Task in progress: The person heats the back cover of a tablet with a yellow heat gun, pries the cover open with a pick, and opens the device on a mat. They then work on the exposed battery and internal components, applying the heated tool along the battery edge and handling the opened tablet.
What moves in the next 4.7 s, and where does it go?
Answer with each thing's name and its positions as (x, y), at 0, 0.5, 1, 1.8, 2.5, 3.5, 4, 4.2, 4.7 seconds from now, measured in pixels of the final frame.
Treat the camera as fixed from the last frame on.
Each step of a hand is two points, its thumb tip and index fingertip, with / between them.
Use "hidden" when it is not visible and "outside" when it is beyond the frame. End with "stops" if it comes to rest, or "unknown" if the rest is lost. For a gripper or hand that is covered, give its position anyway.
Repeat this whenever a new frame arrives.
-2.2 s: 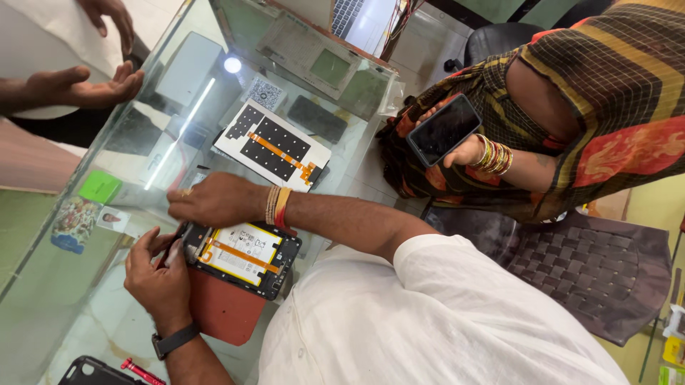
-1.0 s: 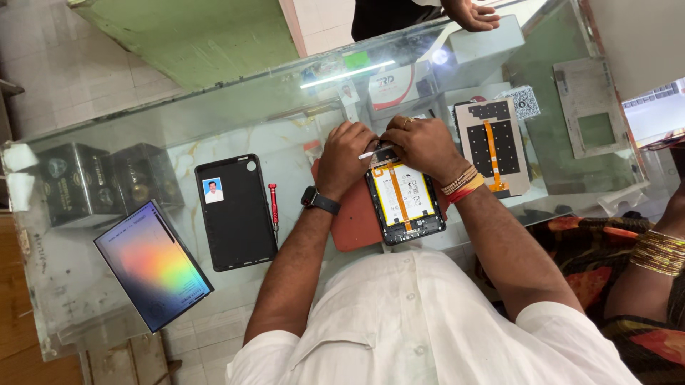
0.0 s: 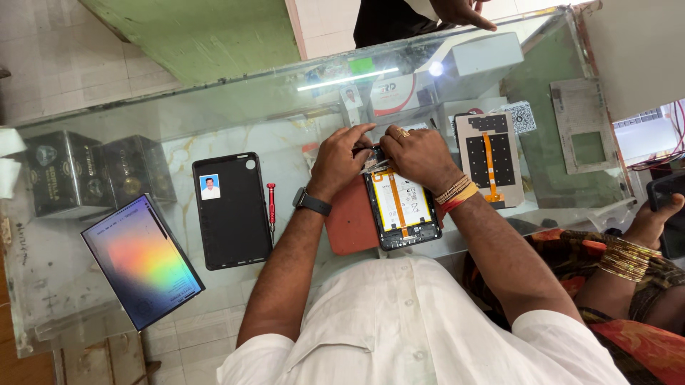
opened tablet with exposed yellow-edged battery: (400, 200) (401, 200) (407, 197) (406, 204) (381, 209) (393, 209) stops
left hand: (368, 153)/(374, 125) (369, 152)/(374, 127) (378, 198)/(364, 179) (384, 214)/(383, 189) (359, 214)/(357, 187) (395, 251)/(396, 237) (490, 328)/(478, 305) (465, 319)/(441, 312) (380, 339)/(369, 332)
right hand: (385, 152)/(387, 143) (387, 154)/(387, 145) (444, 204)/(449, 195) (479, 205)/(475, 192) (459, 197)/(464, 197) (464, 283)/(459, 281) (507, 284)/(509, 281) (482, 300)/(472, 295) (489, 291)/(519, 278)

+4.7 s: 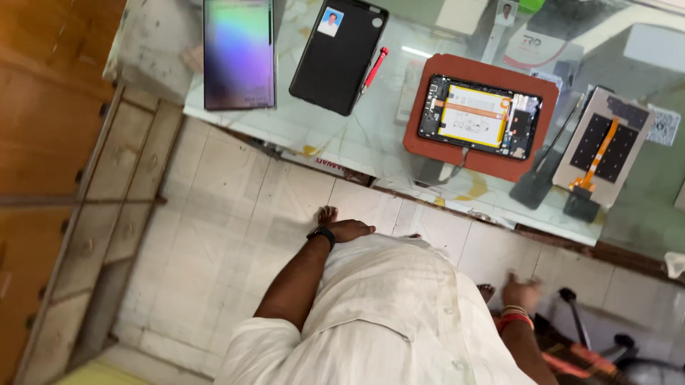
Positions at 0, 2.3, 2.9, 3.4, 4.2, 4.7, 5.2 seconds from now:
yellow bottle-shaped tool with black nozzle: hidden hidden (506, 217) (492, 259) (537, 158) (540, 130) (572, 122)
left hand: (381, 233)/(370, 231) (406, 182)/(405, 179) (407, 112)/(407, 97) (394, 32)/(403, 13) (433, 31)/(440, 15) (410, 36)/(416, 21) (434, 114)/(467, 31)
right hand: (504, 255)/(541, 260) (553, 140)/(564, 137) (497, 197)/(513, 212) (480, 244)/(498, 256) (518, 159)/(558, 152) (520, 132)/(552, 125) (549, 126)/(591, 117)

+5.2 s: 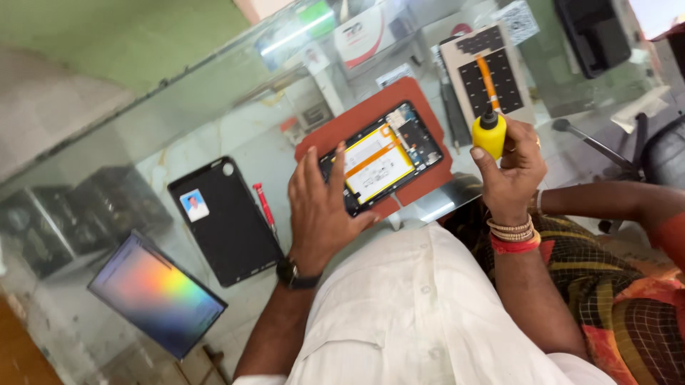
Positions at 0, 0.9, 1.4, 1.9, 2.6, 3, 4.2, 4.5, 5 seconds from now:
opened tablet with exposed yellow-edged battery: (380, 159) (384, 154) (396, 147) (393, 145) (375, 173) (375, 166) stops
yellow bottle-shaped tool with black nozzle: (489, 134) (465, 138) (481, 133) (499, 132) (429, 146) (409, 118) stops
left hand: (378, 218)/(340, 148) (353, 195)/(330, 177) (373, 204)/(359, 193) (340, 183)/(335, 167) (319, 152)/(325, 140) (305, 146)/(322, 140) (324, 140)/(324, 132) stops
right hand: (473, 148)/(500, 119) (462, 145)/(471, 122) (478, 142)/(483, 118) (491, 144)/(501, 116) (418, 156)/(432, 128) (400, 131)/(407, 101) (396, 131)/(401, 102) (393, 133)/(399, 104) (397, 129)/(406, 102)

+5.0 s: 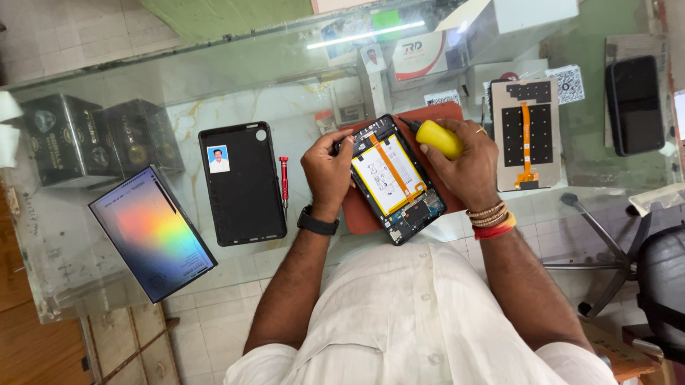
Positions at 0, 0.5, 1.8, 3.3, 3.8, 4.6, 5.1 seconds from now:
yellow bottle-shaped tool with black nozzle: (437, 138) (433, 141) (437, 159) (442, 175) (447, 185) (456, 199) (464, 211)
left hand: (350, 137)/(350, 130) (346, 138)/(346, 132) (341, 141)/(341, 134) (339, 143)/(339, 137) stops
right hand: (425, 146)/(441, 123) (421, 149)/(436, 128) (425, 167)/(440, 145) (429, 183)/(445, 161) (435, 193)/(451, 172) (444, 206)/(460, 186) (451, 217)/(468, 197)

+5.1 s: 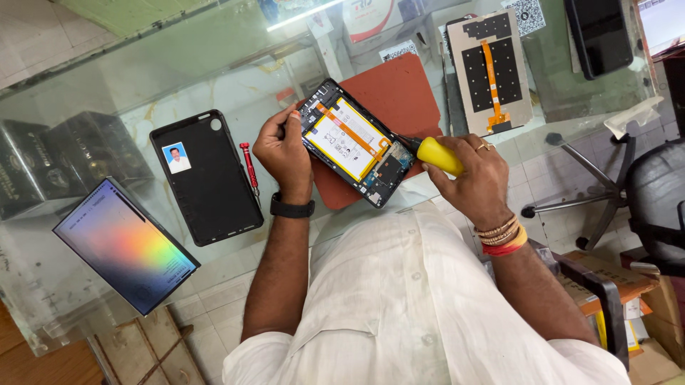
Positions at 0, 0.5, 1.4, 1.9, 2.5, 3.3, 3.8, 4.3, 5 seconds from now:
opened tablet with exposed yellow-edged battery: (354, 142) (349, 141) (336, 132) (335, 147) (337, 153) (313, 156) (348, 154) stops
yellow bottle-shaped tool with black nozzle: (438, 155) (444, 163) (444, 156) (439, 152) (438, 148) (433, 145) (466, 153) (438, 141) (431, 133)
left hand: (295, 113)/(294, 105) (288, 113)/(288, 105) (275, 141)/(268, 129) (279, 163)/(267, 144) (284, 160)/(274, 140) (269, 173)/(268, 153) (304, 174)/(284, 150) (312, 172)/(303, 162) (313, 173)/(303, 165)
right hand: (427, 164)/(440, 140) (432, 174)/(446, 149) (428, 162)/(448, 143) (425, 158)/(442, 138) (423, 155)/(440, 132) (421, 156)/(438, 133) (448, 155)/(473, 140) (424, 146)/(444, 126) (419, 139)/(438, 119)

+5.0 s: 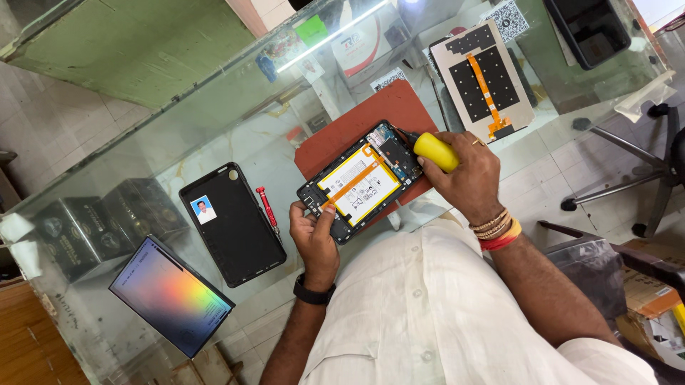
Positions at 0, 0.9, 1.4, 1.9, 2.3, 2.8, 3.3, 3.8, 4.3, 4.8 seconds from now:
opened tablet with exposed yellow-edged battery: (360, 182) (361, 181) (359, 182) (359, 182) (359, 183) (360, 183) (361, 182) (360, 183) (347, 169) (349, 169)
yellow bottle-shaped tool with black nozzle: (433, 151) (430, 147) (432, 152) (434, 155) (435, 157) (439, 162) (445, 168) (450, 177) stops
right hand: (423, 159)/(438, 137) (421, 157)/(433, 134) (423, 161)/(435, 138) (425, 165)/(438, 141) (426, 166)/(438, 143) (430, 171)/(442, 147) (435, 176)/(447, 154) (440, 185)/(453, 163) stops

